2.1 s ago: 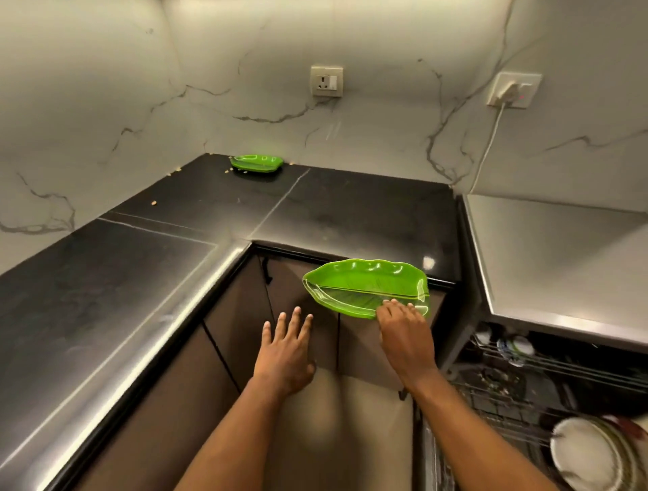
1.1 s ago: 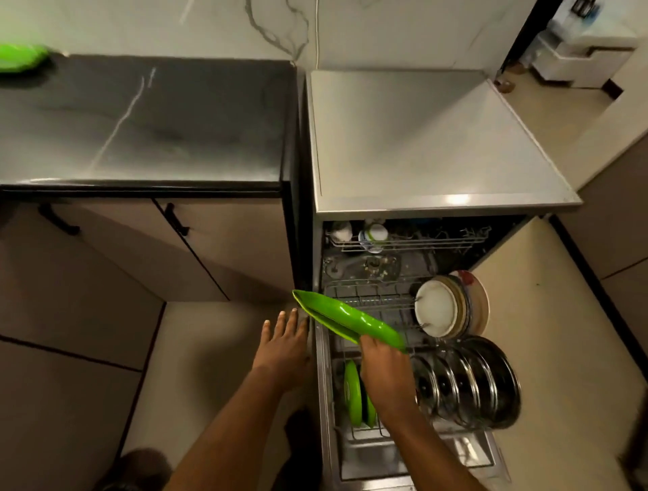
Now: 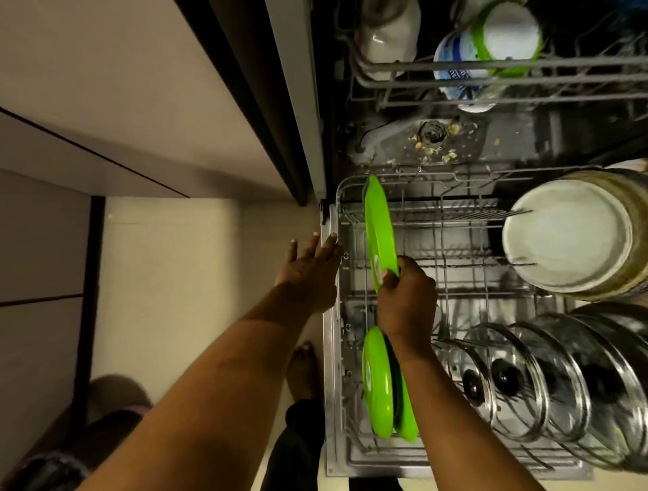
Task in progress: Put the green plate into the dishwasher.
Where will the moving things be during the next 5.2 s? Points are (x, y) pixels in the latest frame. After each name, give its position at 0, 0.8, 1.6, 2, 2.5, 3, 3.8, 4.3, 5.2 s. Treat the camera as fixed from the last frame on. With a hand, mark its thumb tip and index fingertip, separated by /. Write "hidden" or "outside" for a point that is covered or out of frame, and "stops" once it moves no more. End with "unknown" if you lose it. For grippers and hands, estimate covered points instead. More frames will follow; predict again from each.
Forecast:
green leaf-shaped plate: (381, 238) (363, 249) (360, 238) (362, 234) (360, 250) (360, 250) hidden hidden hidden
left hand: (333, 282)/(341, 238) (341, 278)/(342, 233) (345, 285)/(342, 236) (339, 283)/(335, 233) (318, 327)/(315, 270) unknown
right hand: (390, 272)/(389, 270) (367, 255)/(370, 257) (357, 250)/(362, 245) (353, 256)/(367, 245) (348, 333)/(359, 278) unknown

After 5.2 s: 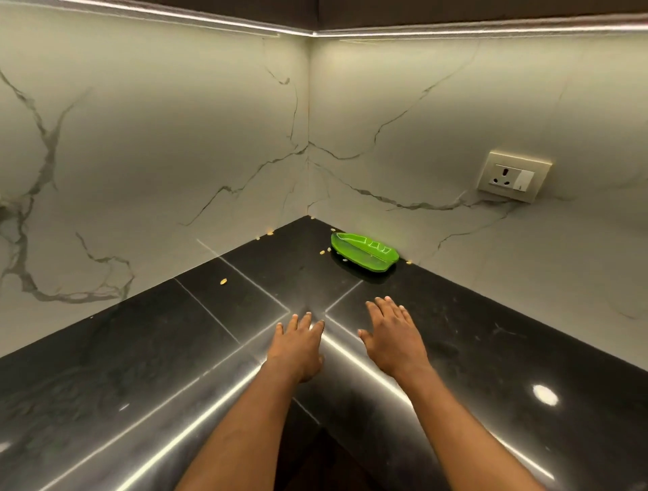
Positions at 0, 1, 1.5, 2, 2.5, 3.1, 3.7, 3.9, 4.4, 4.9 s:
green leaf-shaped plate: (364, 251) (364, 251) (364, 248) (364, 251) (376, 262) (391, 305) (448, 485) outside outside hidden
left hand: (323, 353)/(321, 316) (323, 310)/(328, 286) (326, 311)/(323, 286) (326, 306)/(327, 283) (346, 305)/(332, 278) (340, 353)/(323, 310) outside/(327, 457) outside unknown
right hand: (359, 329)/(368, 296) (355, 272)/(359, 259) (365, 264)/(361, 263) (371, 281)/(365, 270) (390, 298)/(383, 288) (409, 349)/(398, 339) outside outside unknown

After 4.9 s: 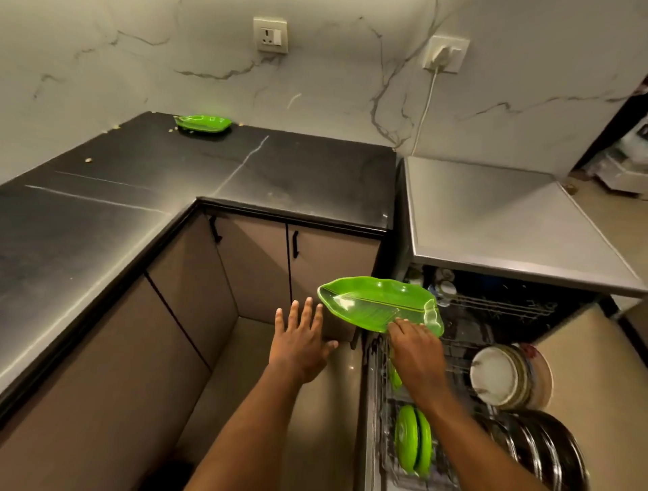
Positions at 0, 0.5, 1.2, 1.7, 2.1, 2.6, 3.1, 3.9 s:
green leaf-shaped plate: (382, 305) (443, 342) (424, 351) (413, 351) (409, 350) (407, 351) (407, 352) (419, 337)
left hand: (334, 337)/(318, 300) (408, 358)/(393, 325) (404, 374)/(400, 353) (395, 368)/(392, 350) (388, 373)/(389, 354) (391, 374)/(389, 354) (391, 375)/(390, 353) (387, 358)/(382, 341)
right hand: (398, 355)/(393, 338) (450, 408)/(448, 384) (437, 372)/(436, 373) (415, 364)/(418, 366) (410, 362)/(416, 363) (407, 361)/(409, 359) (404, 351)/(404, 361) (409, 364)/(412, 345)

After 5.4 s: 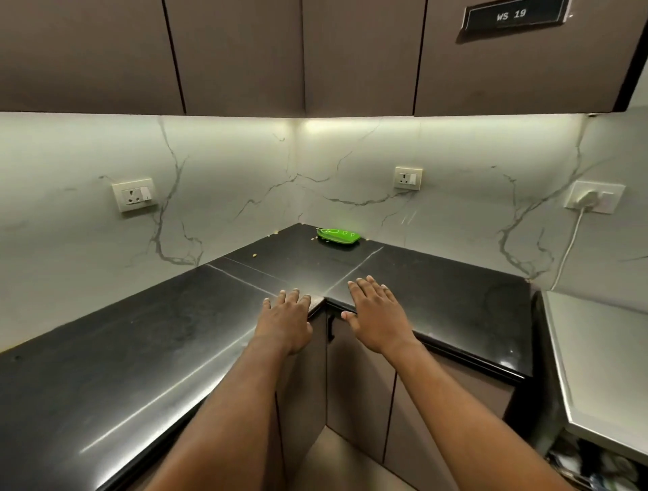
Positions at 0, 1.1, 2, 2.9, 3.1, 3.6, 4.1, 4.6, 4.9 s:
green leaf-shaped plate: (338, 235) (338, 235) (338, 235) (338, 234) (336, 232) (338, 231) (358, 232) (371, 252) (376, 272)
left hand: (306, 321)/(308, 292) (317, 250)/(317, 237) (313, 261)/(312, 245) (312, 264)/(311, 250) (312, 263)/(312, 249) (313, 262)/(312, 245) (329, 258)/(324, 244) (336, 277)/(327, 256) (333, 297)/(323, 271)
right hand: (343, 308)/(351, 276) (339, 241)/(343, 224) (330, 238)/(333, 228) (339, 243)/(336, 242) (340, 245)/(336, 240) (343, 236)/(340, 238) (366, 251)/(361, 242) (384, 265)/(378, 266) (389, 294)/(381, 289)

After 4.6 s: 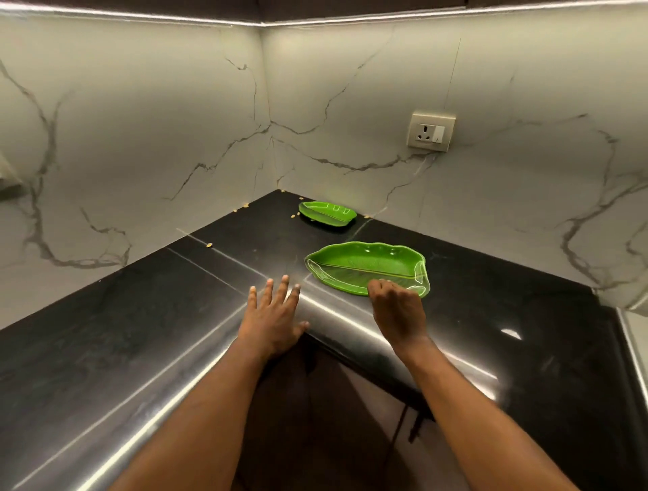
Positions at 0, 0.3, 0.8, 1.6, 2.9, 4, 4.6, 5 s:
green leaf-shaped plate: (369, 269) (375, 324) outside outside outside outside stops
left hand: (309, 317)/(297, 278) (295, 376)/(282, 322) outside/(287, 485) outside outside outside outside outside
right hand: (389, 299)/(379, 302) (396, 375)/(382, 372) outside outside outside outside outside outside

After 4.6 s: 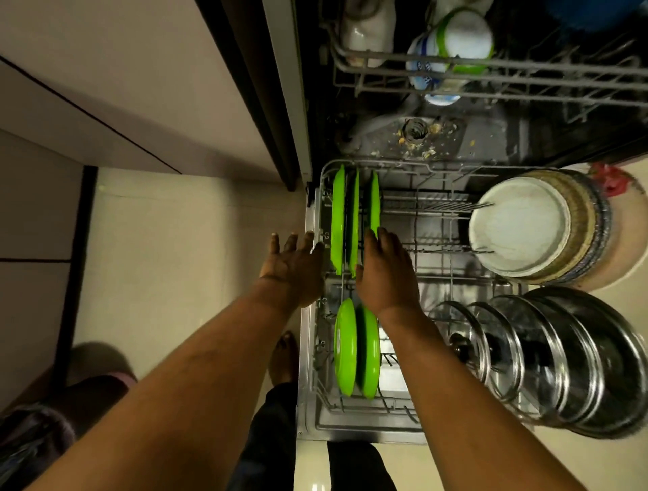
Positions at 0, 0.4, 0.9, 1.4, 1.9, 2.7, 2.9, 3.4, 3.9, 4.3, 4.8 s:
left hand: (323, 274)/(324, 235) (307, 309)/(299, 236) unknown
right hand: (362, 264)/(371, 226) (351, 305)/(364, 232) unknown

